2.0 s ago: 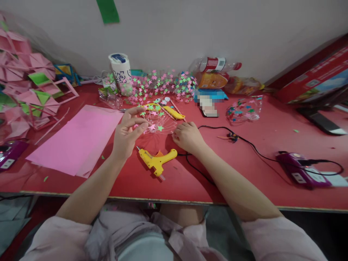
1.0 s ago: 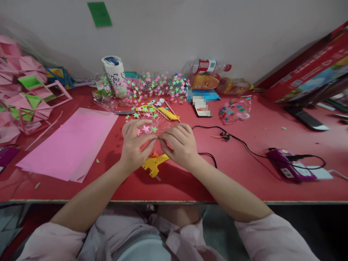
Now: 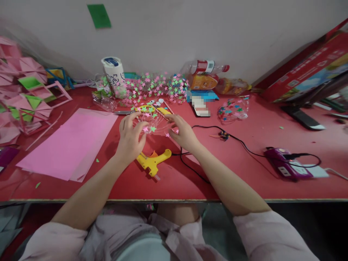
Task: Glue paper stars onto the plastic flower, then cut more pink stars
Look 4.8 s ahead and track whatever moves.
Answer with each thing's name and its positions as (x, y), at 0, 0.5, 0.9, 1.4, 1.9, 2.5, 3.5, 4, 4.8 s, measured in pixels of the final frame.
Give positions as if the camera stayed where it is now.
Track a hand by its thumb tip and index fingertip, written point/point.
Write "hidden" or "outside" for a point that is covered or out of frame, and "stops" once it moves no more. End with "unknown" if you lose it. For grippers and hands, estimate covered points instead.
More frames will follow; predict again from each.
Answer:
yellow hot glue gun: (151, 162) (151, 162) (151, 162) (151, 162) (151, 162) (151, 162) (155, 150) (164, 141) (163, 140)
pink paper star: (167, 135) (169, 134) (170, 134) (171, 133) (157, 140) (158, 142) (121, 114) (138, 123) (139, 124)
left hand: (143, 132)/(148, 125) (126, 130)/(138, 117) (135, 124)/(132, 123) (151, 137)/(150, 140) (156, 141)/(158, 141) (155, 142)/(155, 144) (121, 114)/(121, 118) (137, 124)/(137, 126) (137, 125)/(138, 128)
right hand: (172, 130)/(164, 117) (169, 132)/(160, 127) (168, 135)/(169, 135) (174, 124)/(173, 125) (159, 145)/(153, 140) (162, 139)/(161, 143) (162, 148)/(156, 143) (159, 145)/(164, 144) (157, 145)/(170, 146)

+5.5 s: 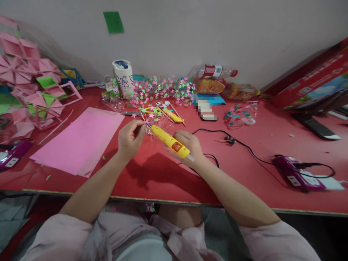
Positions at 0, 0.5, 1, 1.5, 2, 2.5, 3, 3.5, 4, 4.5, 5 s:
yellow hot glue gun: (170, 141) (158, 157) (157, 163) stops
pink paper star: (146, 124) (133, 120) (154, 132) (160, 146) (156, 143) (154, 140) (154, 142) (154, 141) (153, 141) (153, 138) (153, 136)
left hand: (144, 126)/(146, 129) (129, 117)/(132, 119) (151, 132)/(151, 135) (159, 145)/(157, 150) (150, 141)/(152, 136) (151, 142)/(152, 141) (150, 146)/(153, 144) (152, 144)/(153, 144) (153, 144)/(153, 145) (153, 141)/(152, 144) (152, 139)/(150, 143)
right hand: (165, 146)/(176, 148) (161, 158)/(160, 155) (165, 149)/(160, 149) (164, 146)/(162, 147) (169, 136)/(170, 139) (159, 143)/(158, 145) (158, 143)/(159, 147) (159, 142)/(158, 144) (158, 142)/(157, 143) (158, 141)/(156, 142) (158, 141)/(155, 140)

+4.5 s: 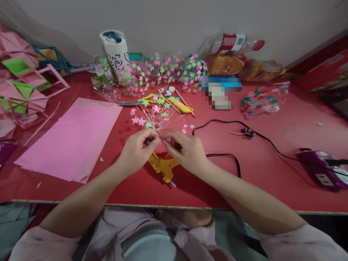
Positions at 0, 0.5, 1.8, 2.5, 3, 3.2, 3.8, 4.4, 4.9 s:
yellow hot glue gun: (164, 166) (164, 166) (164, 166) (164, 166) (164, 166) (164, 166) (164, 166) (162, 169) (174, 151)
pink paper star: (159, 138) (159, 135) (147, 128) (144, 138) stops
pink paper star: (184, 131) (184, 131) (184, 131) (190, 122) (194, 116) (200, 116) (163, 142) (132, 116) (140, 123)
left hand: (158, 140)/(157, 144) (157, 137)/(155, 142) (144, 129)/(144, 124) (130, 113)/(127, 122) (129, 113)/(123, 120) (136, 130)/(139, 139) (157, 143)/(159, 145) (129, 115)/(130, 117) (139, 123)/(141, 126)
right hand: (165, 140)/(162, 140) (165, 140)/(160, 138) (196, 116)/(188, 115) (185, 129)/(183, 129) (193, 118)/(192, 118) (199, 114)/(203, 116) (173, 146)/(166, 146) (179, 165)/(167, 163) (175, 151)/(170, 145)

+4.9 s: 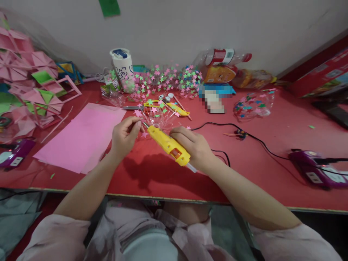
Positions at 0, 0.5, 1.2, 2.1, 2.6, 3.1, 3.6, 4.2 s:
yellow hot glue gun: (169, 146) (170, 144) (170, 144) (170, 143) (160, 162) (162, 165) stops
pink paper star: (141, 122) (142, 121) (143, 121) (143, 121) (139, 121) (158, 135) (163, 135) (157, 137)
left hand: (140, 122)/(142, 125) (142, 123)/(144, 129) (142, 124)/(143, 129) (141, 125)/(143, 128) (139, 122)/(141, 125) (154, 136)/(155, 141) (153, 135)/(154, 134) (152, 135)/(152, 135)
right hand: (170, 145)/(167, 141) (170, 145)/(174, 147) (173, 143)/(176, 148) (172, 142)/(175, 147) (168, 160)/(163, 156) (168, 140)/(165, 139) (170, 137)/(167, 140) (163, 139)/(162, 141)

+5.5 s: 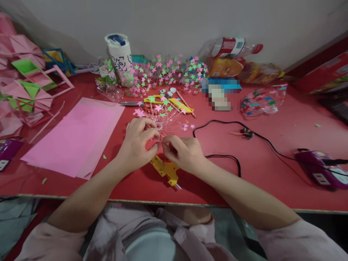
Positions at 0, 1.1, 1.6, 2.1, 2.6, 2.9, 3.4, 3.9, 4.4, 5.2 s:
pink paper star: (160, 141) (162, 140) (162, 139) (161, 138) (161, 136) (161, 135) (161, 134) (159, 134) (157, 134) (162, 134)
left hand: (155, 140)/(158, 139) (157, 139)/(159, 140) (157, 137)/(158, 140) (156, 138)/(158, 140) (158, 135)/(157, 138) (158, 135)/(158, 137) (158, 135)/(157, 137) (156, 132)/(155, 136) (153, 131)/(155, 135) (159, 136)/(160, 138)
right hand: (165, 143)/(164, 145) (165, 142)/(165, 144) (165, 141)/(165, 142) (165, 141)/(164, 142) (165, 140)/(163, 139) stops

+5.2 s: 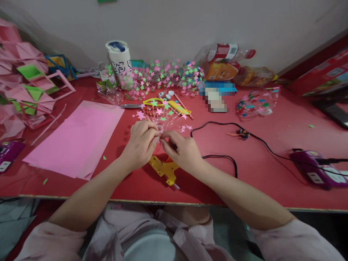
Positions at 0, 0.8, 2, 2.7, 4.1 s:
yellow hot glue gun: (165, 169) (165, 169) (165, 169) (165, 169) (157, 167)
pink paper star: (160, 135) (151, 134) stops
pink paper star: (183, 129) hidden hidden (168, 146) (136, 120)
left hand: (157, 137)/(158, 139) (155, 136)/(154, 125) (134, 119)/(134, 116) (165, 149)/(168, 152) (133, 123)/(137, 130)
right hand: (163, 140)/(161, 139) (183, 130)/(178, 129) (184, 128)/(183, 130) (171, 146)/(166, 146) (172, 165)/(162, 160)

